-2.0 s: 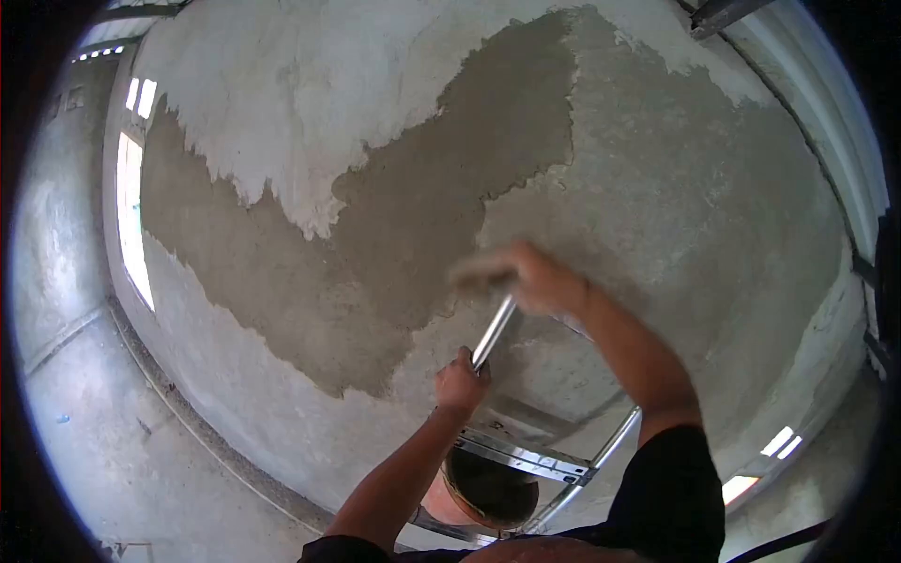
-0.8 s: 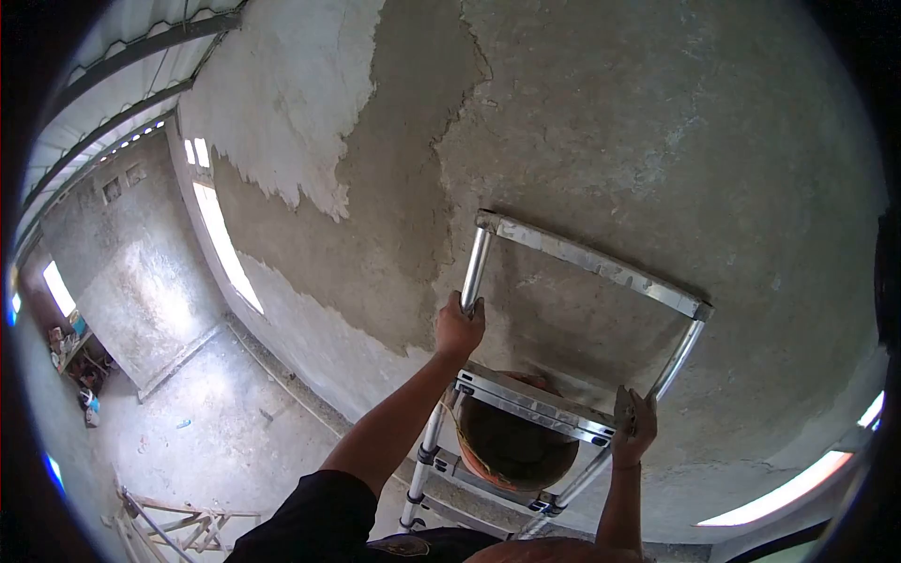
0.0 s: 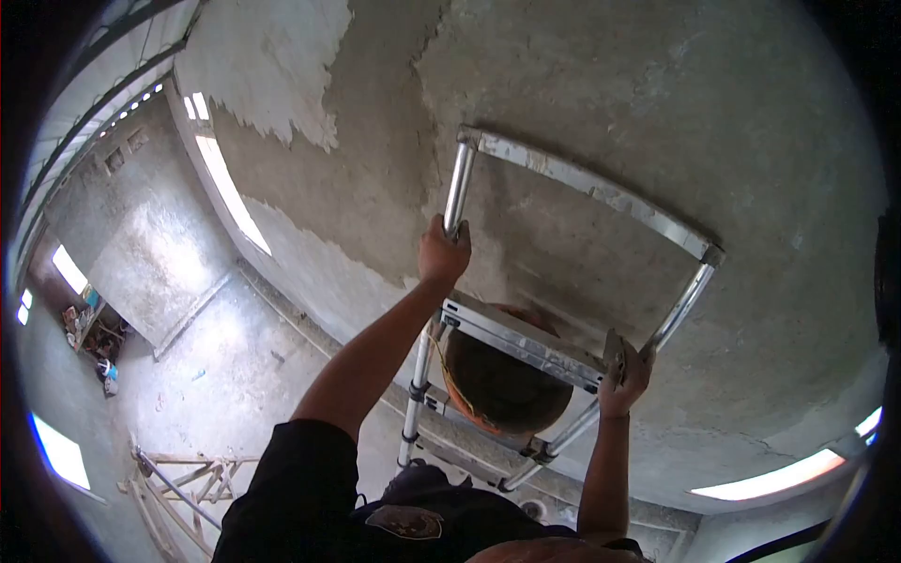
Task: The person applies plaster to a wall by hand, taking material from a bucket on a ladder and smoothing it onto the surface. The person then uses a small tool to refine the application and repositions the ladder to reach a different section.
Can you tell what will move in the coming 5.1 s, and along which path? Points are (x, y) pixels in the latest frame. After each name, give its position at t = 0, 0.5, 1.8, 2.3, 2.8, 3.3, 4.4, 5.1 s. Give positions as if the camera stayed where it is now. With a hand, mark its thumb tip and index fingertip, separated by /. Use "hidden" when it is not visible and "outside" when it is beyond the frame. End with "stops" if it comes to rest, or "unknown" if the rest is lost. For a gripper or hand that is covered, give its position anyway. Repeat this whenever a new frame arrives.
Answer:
cement-covered sponge pad: (614, 353) (565, 372) hidden hidden (510, 327) outside hidden outside
right hand: (615, 352)/(623, 341) (564, 376)/(568, 365) (491, 359)/(489, 351) (483, 349)/(473, 342) (510, 324)/(500, 308) outside outside outside

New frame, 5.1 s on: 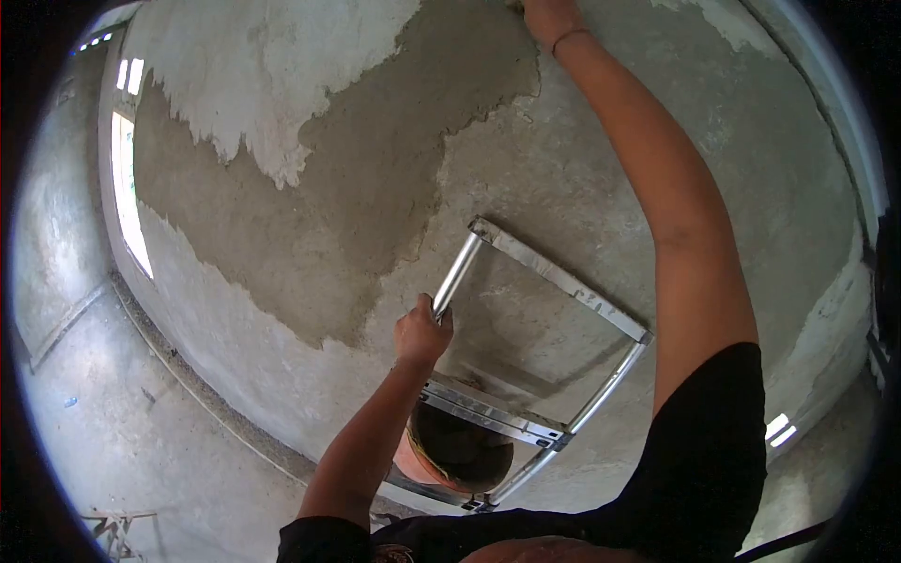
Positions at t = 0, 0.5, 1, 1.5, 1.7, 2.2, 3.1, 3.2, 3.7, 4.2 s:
cement-covered sponge pad: (518, 6) (530, 24) (544, 47) (534, 109) (537, 82) (542, 18) outside outside (559, 4) (556, 22)
left hand: (447, 311)/(430, 311) (459, 311)/(430, 310) stops
right hand: outside (548, 16)/(545, 13) (558, 64)/(537, 42) (544, 118)/(514, 97) (539, 3)/outside (551, 31)/(533, 13) outside outside (545, 24)/(535, 5) (546, 38)/(535, 18)

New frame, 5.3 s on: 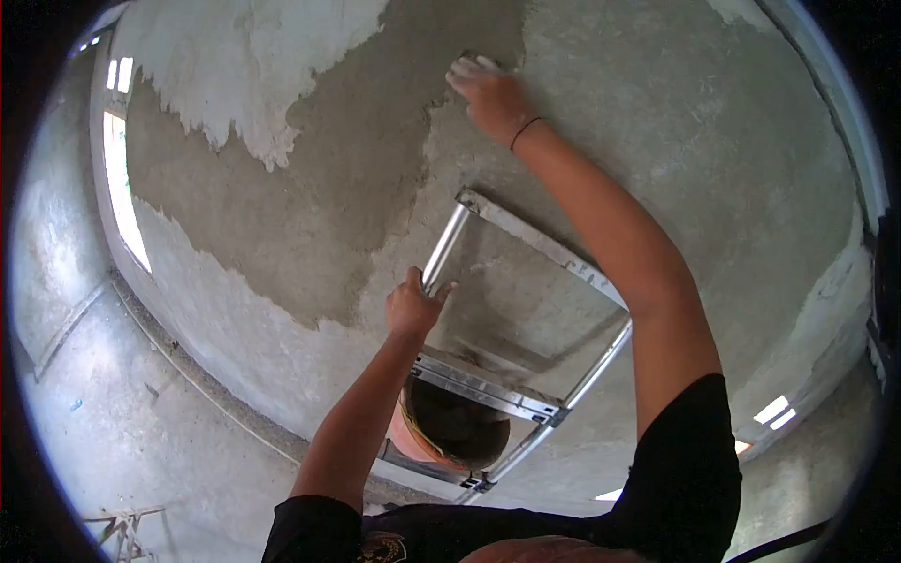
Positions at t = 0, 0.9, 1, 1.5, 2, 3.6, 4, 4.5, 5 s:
cement-covered sponge pad: (472, 75) (496, 66) (508, 57) (491, 81) (478, 76) (477, 438) (449, 423) hidden hidden
right hand: (473, 80)/(455, 64) (494, 85)/(477, 61) (494, 78)/(482, 55) (476, 103)/(468, 81) (465, 95)/(454, 73) (484, 434)/(478, 422) (455, 428)/(447, 420) unknown

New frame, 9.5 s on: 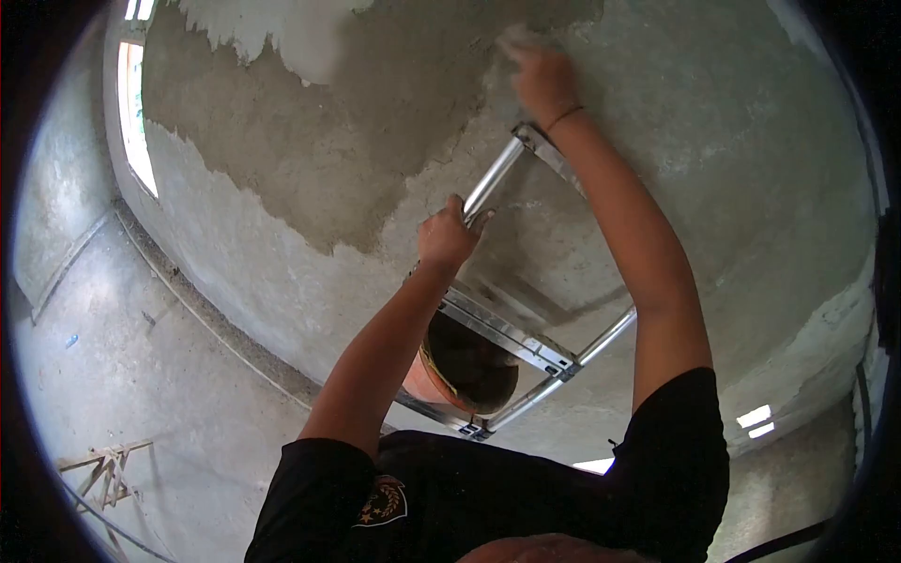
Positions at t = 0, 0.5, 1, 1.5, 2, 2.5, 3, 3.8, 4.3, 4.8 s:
cement-covered sponge pad: (518, 44) (502, 64) (532, 45) (520, 37) (454, 83) (477, 84) (456, 115) (479, 46) (496, 16) (430, 135)
right hand: (516, 69)/(502, 46) (511, 78)/(493, 54) (524, 66)/(513, 38) (510, 61)/(499, 34) (455, 98)/(437, 78) (479, 95)/(464, 81) (466, 109)/(450, 97) (468, 63)/(455, 45) (495, 33)/(481, 11) (444, 132)/(424, 122)

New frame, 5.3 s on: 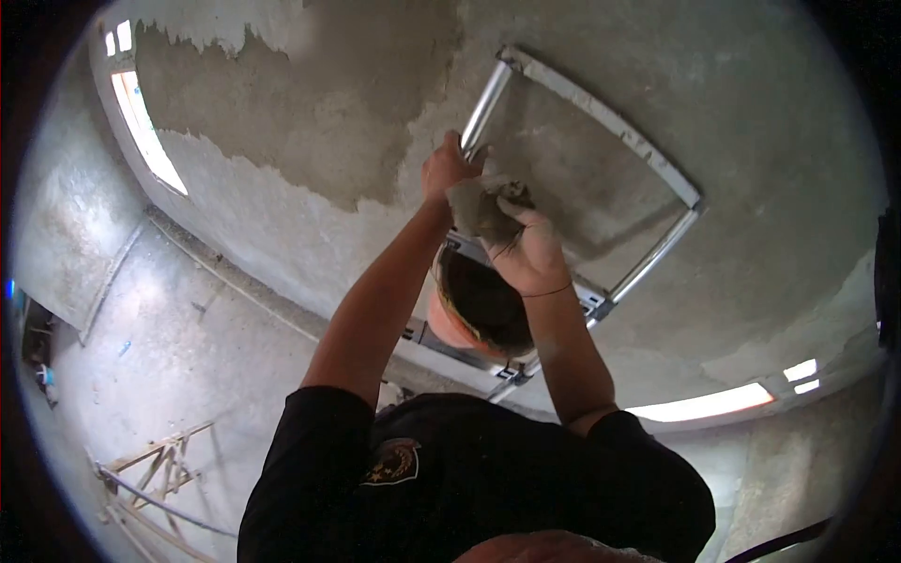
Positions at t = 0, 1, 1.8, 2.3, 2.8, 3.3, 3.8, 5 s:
cement-covered sponge pad: (487, 207) (481, 233) outside outside outside outside outside outside
left hand: (484, 151)/(459, 149) (476, 234)/(480, 221) outside (446, 20)/outside outside outside outside outside
right hand: (509, 198)/(497, 178) (500, 222)/(487, 218) (568, 244)/(580, 236) (565, 246)/(577, 238) (564, 243)/(574, 241) stops

